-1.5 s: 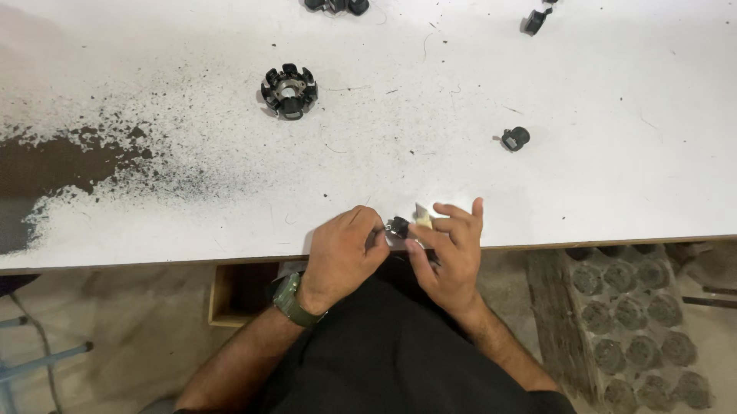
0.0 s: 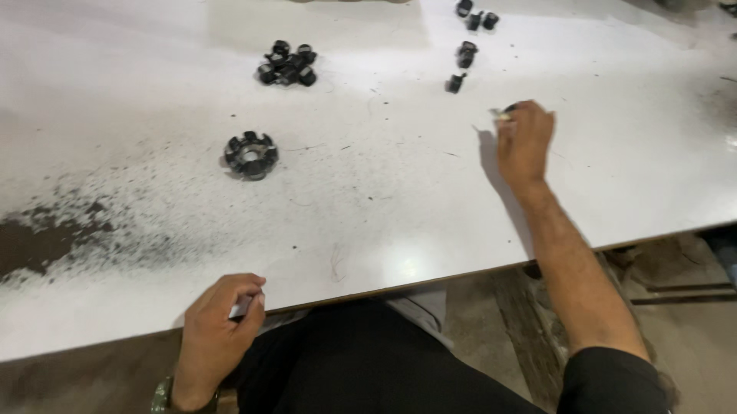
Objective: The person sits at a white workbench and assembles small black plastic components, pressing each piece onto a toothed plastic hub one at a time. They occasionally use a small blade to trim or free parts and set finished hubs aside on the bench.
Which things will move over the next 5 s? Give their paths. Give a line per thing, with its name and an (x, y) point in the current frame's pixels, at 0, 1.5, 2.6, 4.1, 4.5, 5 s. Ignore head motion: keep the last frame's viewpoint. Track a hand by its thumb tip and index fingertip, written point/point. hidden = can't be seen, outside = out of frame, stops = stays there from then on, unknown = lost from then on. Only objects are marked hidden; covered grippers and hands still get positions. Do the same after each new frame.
small blade with taped handle: (500, 114) (372, 259) (386, 258) (393, 281) (385, 287) (392, 282)
small black plastic bobbin: (514, 109) (573, 136) stops
black toothed hub with metal centre: (251, 155) (344, 267) (357, 274) (367, 272) (363, 274) (361, 280)
left hand: (259, 294)/(256, 285) (352, 277)/(325, 252) (363, 265)/(356, 254) (369, 273)/(364, 272) (363, 278)/(357, 277) (362, 275)/(362, 261)
right hand: (500, 122)/(508, 114) (369, 264)/(376, 261) (382, 264)/(389, 252) (387, 282)/(392, 274) (378, 283)/(380, 277) (385, 280)/(391, 273)

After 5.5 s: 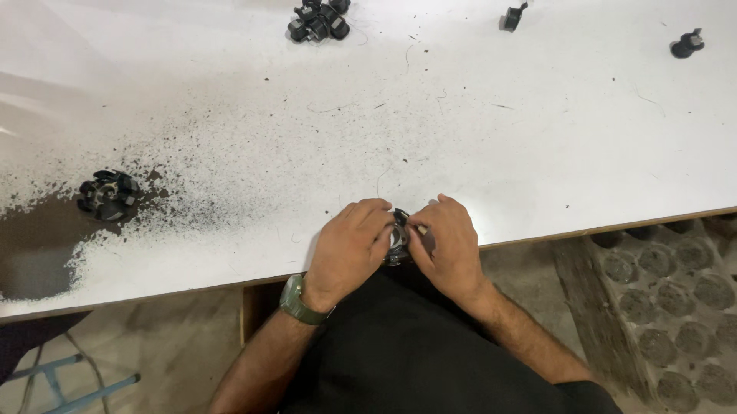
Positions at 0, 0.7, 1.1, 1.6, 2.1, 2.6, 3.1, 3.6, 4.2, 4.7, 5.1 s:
small blade with taped handle: (419, 229) (416, 244) (413, 244) (409, 244) (419, 240) (447, 204) (427, 217) (428, 226) (409, 228) (408, 233) (409, 240)
black toothed hub with metal centre: (389, 237) (395, 241) (396, 241) (396, 243) (400, 238) (513, 133) stops
black toothed hub with metal centre: (108, 195) (108, 195) (108, 195) (108, 195) (108, 195) (105, 188) (269, 202) (378, 230) (377, 233) stops
left hand: (388, 229)/(389, 217) (385, 230)/(382, 220) (383, 230)/(381, 221) (380, 240)/(377, 226) (374, 254)/(372, 241) (135, 175)/(53, 152) (272, 233)/(245, 176) (389, 271)/(356, 219) (379, 239)/(370, 214) (380, 234)/(372, 219) (381, 237)/(377, 226)
right hand: (411, 231)/(413, 221) (408, 246)/(413, 238) (406, 245)/(407, 235) (402, 246)/(404, 238) (413, 239)/(413, 232) (445, 211)/(452, 202) (427, 222)/(433, 212) (428, 231)/(434, 222) (401, 229)/(406, 220) (402, 237)/(407, 225) (402, 243)/(407, 232)

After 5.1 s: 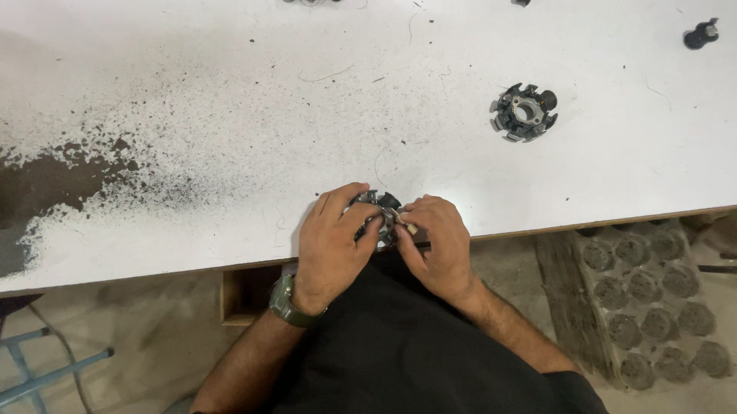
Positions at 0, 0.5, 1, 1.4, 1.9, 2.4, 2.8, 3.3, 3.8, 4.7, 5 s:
small blade with taped handle: (407, 225) (395, 226) (393, 226) (389, 227) (405, 224) (410, 221) (404, 232) (403, 235) (413, 226) (467, 185) (470, 189)
black toothed hub with metal centre: (372, 220) (366, 222) (363, 219) (363, 218) (364, 227) (372, 229) (380, 233) (381, 234) (388, 226) (492, 144) (492, 144)
black toothed hub with metal centre: hidden hidden hidden hidden hidden hidden hidden hidden (229, 82) (351, 114) (393, 190)
left hand: (377, 221)/(374, 210) (371, 226)/(367, 215) (364, 219)/(358, 218) (364, 217)/(357, 216) (356, 217)/(350, 190) (370, 224)/(372, 214) (372, 218)/(372, 209) (369, 229)/(368, 220) (371, 233)/(365, 222) (366, 154)/(353, 47) (399, 220)/(392, 147)
right hand: (399, 228)/(406, 216) (390, 227)/(392, 218) (385, 229)/(389, 218) (383, 227)/(383, 219) (397, 223)/(403, 215) (399, 221)/(404, 213) (396, 236)/(399, 225) (395, 237)/(396, 228) (407, 224)/(408, 215) (462, 189)/(474, 181) (468, 194)/(479, 186)

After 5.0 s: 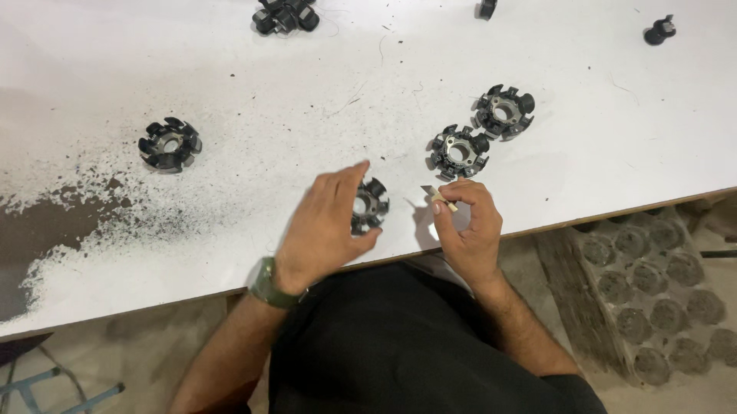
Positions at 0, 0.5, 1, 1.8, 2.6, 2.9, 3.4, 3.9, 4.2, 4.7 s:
small blade with taped handle: (439, 198) (403, 221) (399, 223) (396, 236) (395, 236) (391, 237) (399, 223) (399, 232) (392, 235) (390, 239)
black toothed hub with metal centre: (362, 206) (364, 228) (360, 229) (366, 231) (369, 228) (366, 233) (363, 234) (368, 236) stops
left hand: (376, 233)/(361, 165) (374, 221)/(357, 213) (369, 232)/(356, 216) (369, 234)/(365, 226) (371, 227)/(366, 224) (367, 230)/(359, 231) (358, 220)/(356, 210) (363, 223)/(361, 210) (362, 226)/(359, 216) (358, 234)/(357, 220)
right hand: (438, 203)/(447, 194) (396, 223)/(403, 213) (394, 227)/(398, 215) (391, 239)/(392, 228) (390, 237)/(390, 227) (390, 240)/(387, 230) (390, 224)/(393, 214) (390, 232)/(392, 222) (384, 238)/(383, 226) (381, 241)/(382, 231)

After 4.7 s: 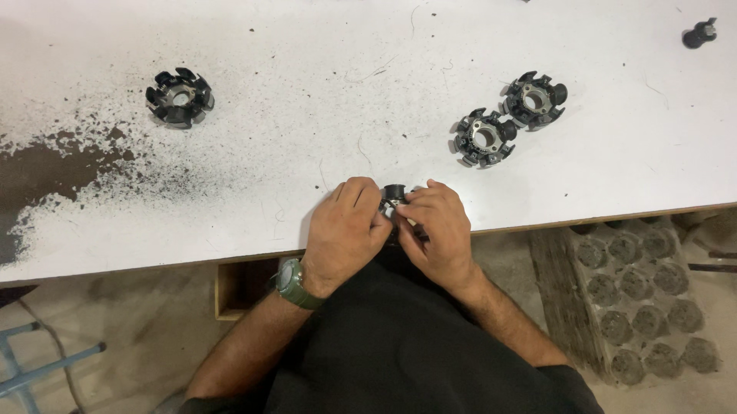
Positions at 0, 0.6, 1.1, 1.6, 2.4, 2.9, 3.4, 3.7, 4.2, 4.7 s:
small blade with taped handle: (408, 219) (477, 169) (492, 165) (308, 229) (434, 190) (427, 201) (417, 206) (414, 218) (409, 216) (415, 218)
black toothed hub with metal centre: (386, 214) (459, 171) (471, 157) stops
black toothed hub with metal centre: (180, 98) (180, 98) (270, 151) (248, 143) (378, 206) (381, 202) (376, 211) stops
left hand: (373, 210)/(375, 195) (282, 150)/(248, 111) (298, 175)/(247, 99) (273, 162)/(221, 103) (405, 226)/(373, 198) (353, 199)/(355, 173) (383, 212)/(378, 195) (383, 211)/(380, 197) (384, 216)/(381, 206) (385, 208)/(380, 204)
right hand: (397, 219)/(401, 208) (468, 170)/(474, 161) (480, 170)/(489, 160) (311, 239)/(304, 232) (436, 200)/(447, 186) (421, 203)/(429, 191) (409, 209)/(410, 195) (408, 221)/(411, 207) stops

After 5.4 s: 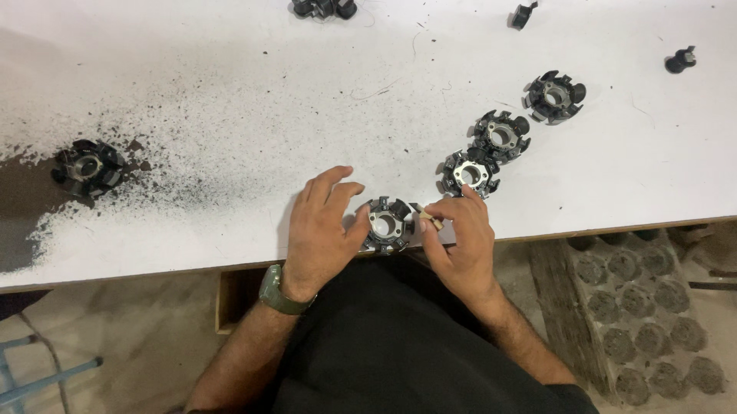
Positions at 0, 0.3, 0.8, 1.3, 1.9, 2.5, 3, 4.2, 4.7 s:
small blade with taped handle: (427, 216) (420, 220) (421, 231) (411, 231) (410, 234) (533, 182) stops
black toothed hub with metal centre: (554, 98) (554, 98) (554, 98) (554, 98) (554, 98) (554, 98) (554, 98) (536, 109) outside
black toothed hub with metal centre: (469, 175) (469, 175) (469, 175) (469, 175) (469, 175) (469, 175) (513, 123) (543, 102) outside
black toothed hub with metal centre: (383, 225) (382, 224) (387, 228) (384, 230) (384, 232) (455, 162) (454, 164) (480, 117) (726, 58)
left hand: (364, 211)/(357, 191) (377, 212)/(375, 205) (383, 214)/(383, 202) (375, 220)/(377, 210) (370, 215)/(365, 208) (470, 207)/(467, 130) (470, 200)/(477, 133) (442, 166)/(438, 95) (363, 217)/(354, 165)
right hand: (424, 221)/(430, 210) (411, 220)/(415, 213) (408, 232)/(412, 220) (402, 234)/(405, 222) (403, 233)/(405, 223) (531, 174)/(538, 163) (502, 154)/(514, 129) (468, 151)/(499, 101) (658, 88)/outside

